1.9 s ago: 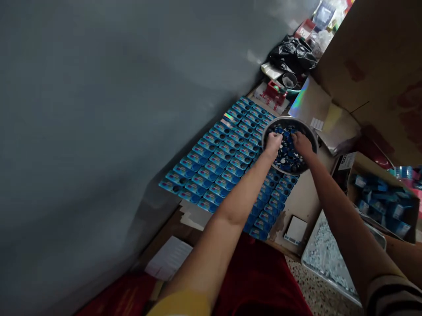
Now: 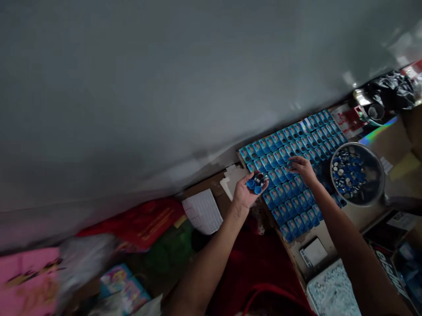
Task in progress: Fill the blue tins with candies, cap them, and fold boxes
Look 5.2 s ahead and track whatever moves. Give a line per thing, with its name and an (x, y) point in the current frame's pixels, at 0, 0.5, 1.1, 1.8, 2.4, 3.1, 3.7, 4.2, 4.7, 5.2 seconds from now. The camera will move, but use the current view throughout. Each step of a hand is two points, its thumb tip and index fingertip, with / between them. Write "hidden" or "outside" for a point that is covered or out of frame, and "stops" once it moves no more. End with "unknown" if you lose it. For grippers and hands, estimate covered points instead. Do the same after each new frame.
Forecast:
handful of blue metal caps: (256, 183) (241, 185) (231, 183) (226, 185) (230, 180) (254, 174) (279, 164) (262, 152) (275, 150) (280, 151)
left hand: (255, 173)/(256, 172) (237, 176)/(237, 174) (227, 175)/(227, 172) (222, 177)/(222, 175) (225, 173)/(226, 171) (254, 164)/(254, 162) (277, 156)/(279, 154) (260, 145)/(262, 143) (273, 143)/(275, 140) (279, 144)/(280, 142)
right hand: (291, 163)/(289, 160) (285, 156)/(283, 154) (257, 152)/(255, 152) (279, 150)/(279, 148) (251, 156)/(250, 155) (260, 161)/(264, 170) (288, 160)/(288, 159) (323, 130)/(322, 128) (303, 135)/(301, 134) (297, 135)/(298, 135)

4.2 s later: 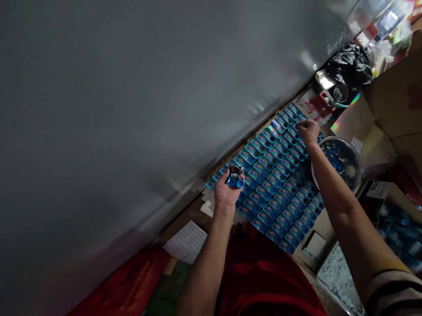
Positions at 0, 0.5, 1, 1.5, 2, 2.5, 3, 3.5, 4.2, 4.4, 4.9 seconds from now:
handful of blue metal caps: (235, 176) (250, 168) (256, 168) (264, 173) (259, 166) (260, 176) (251, 174) (240, 176) (239, 181) (243, 173) (240, 169)
left hand: (231, 169)/(232, 167) (245, 160)/(247, 157) (252, 160)/(253, 158) (261, 165)/(262, 162) (258, 156)/(259, 153) (263, 166)/(263, 161) (247, 163)/(254, 162) (237, 165)/(243, 163) (228, 170)/(237, 166) (229, 163)/(240, 160) (231, 161)/(237, 155)
right hand: (297, 128)/(294, 125) (276, 138)/(273, 136) (270, 142)/(271, 141) (271, 167)/(269, 161) (270, 161)/(263, 157) (269, 173)/(264, 169) (271, 139)/(271, 140) (270, 142)/(271, 136) (264, 146)/(263, 145) (265, 147)/(265, 142) (250, 169)/(246, 167)

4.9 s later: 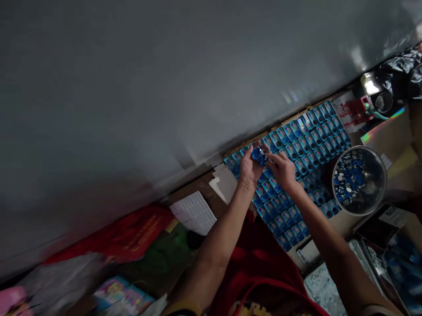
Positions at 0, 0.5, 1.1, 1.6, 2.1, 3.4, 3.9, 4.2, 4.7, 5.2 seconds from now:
handful of blue metal caps: (259, 155) (261, 153) (267, 163) (278, 175) (275, 180) (286, 173) (280, 162) (278, 173) (276, 168) (274, 174)
left hand: (253, 146)/(260, 141) (252, 142)/(262, 140) (263, 153)/(271, 148) (276, 162)/(281, 162) (282, 169)/(278, 169) (294, 165)/(288, 164) (283, 154)/(282, 156) (286, 159)/(279, 163) (282, 157)/(280, 160) (284, 166)/(279, 165)
right hand: (270, 158)/(266, 155) (282, 144)/(280, 143) (271, 155)/(270, 153) (277, 167)/(275, 165) (282, 170)/(281, 170) (297, 162)/(293, 159) (301, 154)/(302, 148) (284, 164)/(282, 162) (295, 156)/(295, 154) (285, 164)/(279, 163)

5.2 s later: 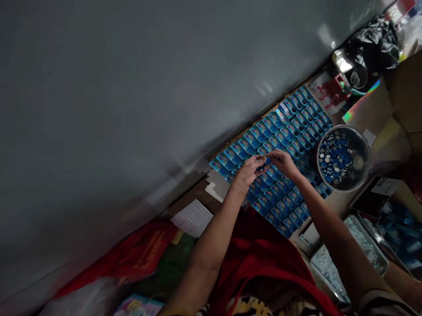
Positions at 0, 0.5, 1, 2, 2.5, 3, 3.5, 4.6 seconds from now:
steel bowl of blue caps: (344, 159) (344, 159) (344, 159) (348, 159) (353, 159) stops
handful of blue metal caps: (262, 167) (262, 169) (261, 167) (268, 161) (272, 157) (269, 159) (274, 170) (274, 167)
left hand: (270, 158)/(265, 157) (266, 157)/(266, 158) (256, 152)/(264, 155) (324, 158)/(318, 166) (280, 149)/(278, 152) (268, 158)/(274, 150) (279, 165)/(279, 163) (279, 161)/(279, 159)
right hand: (271, 156)/(266, 155) (276, 152)/(274, 151) (272, 154)/(273, 152) (313, 180)/(308, 180) (305, 157)/(301, 156) (304, 149)/(306, 144) (282, 168)/(276, 167) (297, 156)/(298, 150)

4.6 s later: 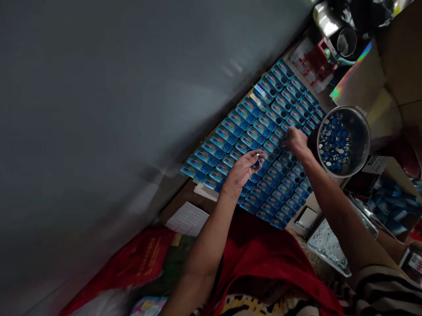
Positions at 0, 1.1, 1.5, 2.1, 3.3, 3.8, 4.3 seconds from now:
steel bowl of blue caps: (343, 142) (343, 142) (343, 142) (343, 142) (231, 173) (225, 173) (225, 173)
left hand: (261, 156)/(261, 152) (258, 168)/(258, 156) (266, 170)/(266, 159) (242, 175)/(239, 171) (201, 194)/(193, 188) (221, 157)/(221, 154) unknown
right hand: (283, 145)/(284, 139) (278, 149)/(280, 146) (264, 169)/(262, 166) (273, 157)/(273, 149) (262, 178)/(258, 174) (231, 167)/(230, 160) (209, 183)/(209, 179)

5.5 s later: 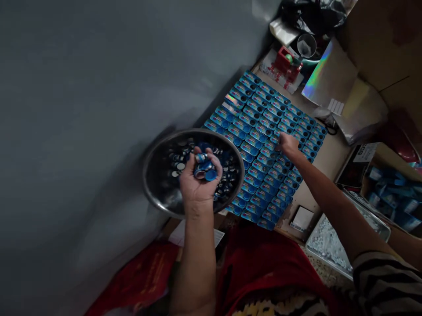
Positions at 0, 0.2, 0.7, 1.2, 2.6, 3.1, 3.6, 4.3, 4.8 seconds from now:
handful of blue metal caps: (204, 167) (245, 170) (274, 181) (279, 187) (263, 191) (263, 187) (259, 183) (263, 189) (253, 186)
left hand: (196, 153)/(199, 150) (237, 155)/(241, 151) (276, 170)/(275, 167) (280, 178)/(280, 178) (264, 182)/(263, 178) (264, 177)/(264, 173) (257, 173)/(256, 170) (261, 178)/(261, 176) (251, 176)/(253, 173)
right hand: (278, 149)/(278, 142) (278, 148)/(279, 142) (279, 172)/(276, 168) (285, 184)/(283, 181) (269, 182)/(265, 180) (268, 176)/(265, 175) (271, 158)/(272, 156) (269, 171)/(265, 170) (266, 164)/(265, 159)

